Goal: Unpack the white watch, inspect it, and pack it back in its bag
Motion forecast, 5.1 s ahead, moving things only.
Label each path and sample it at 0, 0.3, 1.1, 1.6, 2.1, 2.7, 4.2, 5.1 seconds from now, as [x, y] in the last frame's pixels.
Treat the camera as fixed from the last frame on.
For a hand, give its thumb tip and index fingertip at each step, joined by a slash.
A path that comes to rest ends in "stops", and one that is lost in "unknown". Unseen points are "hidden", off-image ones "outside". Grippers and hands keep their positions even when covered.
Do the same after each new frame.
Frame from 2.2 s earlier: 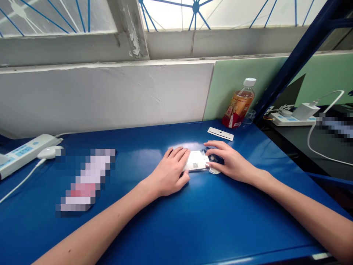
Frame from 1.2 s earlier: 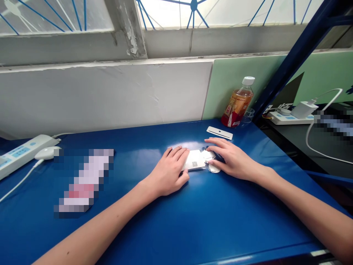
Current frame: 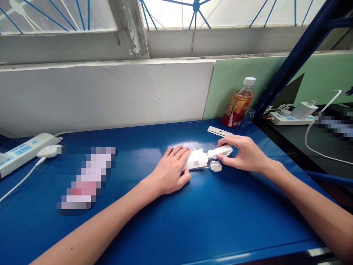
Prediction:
white wristwatch: [221, 152] [232, 141] [221, 143] [204, 145] [197, 149] stops
clear plastic bag with white insert: [196, 160] [197, 160] [197, 160] [186, 157] stops
left hand: [187, 169]/[194, 153] [187, 170]/[193, 155] [187, 163]/[195, 150] [212, 156]/[215, 163] [204, 157]/[215, 163] [204, 159]/[220, 166] stops
right hand: [218, 157]/[218, 152] [225, 139]/[230, 142] [214, 117]/[209, 129] [202, 117]/[191, 119] [196, 129]/[181, 125] [196, 131]/[180, 132] stops

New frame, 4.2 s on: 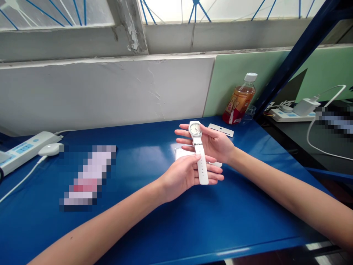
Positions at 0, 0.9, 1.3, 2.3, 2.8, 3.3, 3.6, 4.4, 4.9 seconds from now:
left hand: [204, 154]/[217, 162] [203, 155]/[218, 162] [202, 155]/[217, 163] [201, 155]/[214, 163] [204, 153]/[211, 158] [199, 150]/[217, 162] [208, 158]/[220, 166] [211, 163]/[222, 170] [211, 163]/[220, 170]
right hand: [198, 125]/[181, 126] [197, 126]/[180, 127] [197, 126]/[180, 127] [200, 124]/[181, 126] [201, 119]/[191, 125] [197, 126]/[185, 122] [194, 134]/[183, 128] [192, 138]/[181, 131] [194, 142]/[181, 130]

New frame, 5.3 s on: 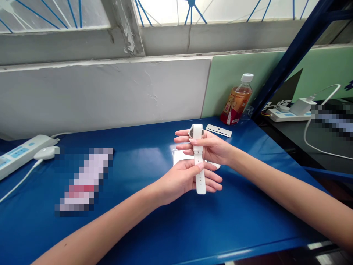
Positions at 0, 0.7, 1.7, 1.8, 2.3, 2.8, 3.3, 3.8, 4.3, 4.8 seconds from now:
white wristwatch: [199, 153] [199, 152] [196, 149] [196, 149] [195, 147] [204, 129] [196, 139] [197, 147] stops
left hand: [208, 164]/[219, 170] [208, 163]/[219, 169] [205, 160]/[214, 163] [204, 158]/[213, 164] [198, 157]/[211, 165] [161, 130]/[191, 135] [203, 151]/[207, 158] [205, 157]/[213, 164] stops
right hand: [191, 142]/[179, 133] [192, 138]/[179, 132] [194, 136]/[179, 129] [194, 135]/[180, 128] [201, 123]/[183, 126] [212, 105]/[204, 115] [193, 127]/[192, 135] [197, 122]/[178, 133] [207, 111]/[179, 128] [208, 111]/[180, 127]

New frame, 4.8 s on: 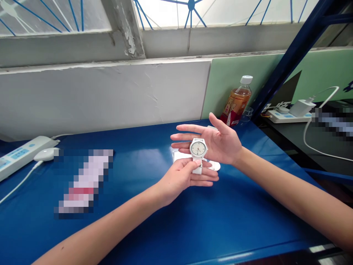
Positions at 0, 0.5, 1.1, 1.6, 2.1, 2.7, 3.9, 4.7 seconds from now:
white wristwatch: [198, 151] [190, 141] [203, 152] [213, 152] [204, 155] [202, 157] hidden hidden
clear plastic bag with white insert: [183, 156] [183, 156] [195, 165] [191, 160] stops
left hand: [205, 160]/[213, 167] [187, 150]/[193, 147] [196, 164]/[199, 142] [194, 169]/[194, 149] [194, 169]/[195, 153] [194, 169]/[195, 154] [194, 170]/[193, 154] [194, 171]/[190, 151]
right hand: [208, 113]/[179, 129] [207, 138]/[197, 131] [211, 152]/[208, 148] [223, 146]/[221, 148] [211, 153]/[209, 153] [207, 158]/[202, 157] [214, 154]/[206, 146] [207, 167]/[195, 158]

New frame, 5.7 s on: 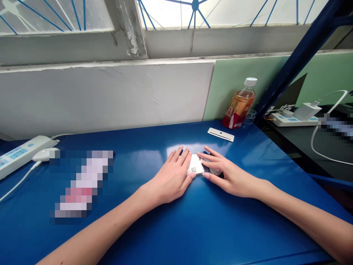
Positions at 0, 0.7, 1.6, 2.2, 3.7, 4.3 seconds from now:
white wristwatch: hidden hidden [210, 165] [202, 171] [198, 168] [197, 166]
clear plastic bag with white insert: [195, 165] [197, 163] [209, 167] [205, 177] [199, 171] [198, 169]
small round white tag: [215, 172] [215, 172] [197, 182] hidden [183, 165] [183, 164]
left hand: [196, 174]/[193, 154] [197, 174]/[197, 154] [179, 164]/[187, 144] [203, 197]/[199, 153] [199, 194]/[190, 152] [199, 191]/[190, 150]
right hand: [206, 177]/[196, 169] [213, 158]/[200, 151] [221, 155]/[219, 154] [209, 157]/[204, 151] [211, 189]/[202, 148] [209, 186]/[200, 150]

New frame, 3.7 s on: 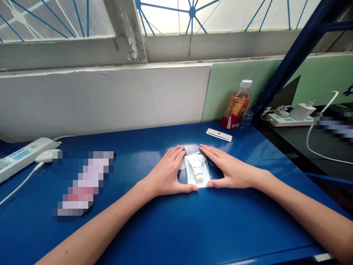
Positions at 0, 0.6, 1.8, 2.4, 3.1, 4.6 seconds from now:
white wristwatch: [196, 167] [196, 165] [193, 163] [191, 160] [190, 162] hidden
clear plastic bag with white insert: [197, 170] [197, 168] [193, 164] [191, 161] [189, 163] [192, 164]
small round white tag: [183, 165] [182, 164] [181, 156] [190, 146] [191, 147] [210, 163]
left hand: [198, 192]/[189, 152] [198, 189]/[189, 150] [190, 175]/[184, 145] [188, 171]/[181, 150] [183, 176]/[177, 152] [183, 175]/[185, 154]
right hand: [209, 187]/[200, 148] [208, 185]/[198, 150] [206, 166]/[200, 149] [207, 164]/[201, 150] [205, 172]/[198, 148] [208, 154]/[203, 151]

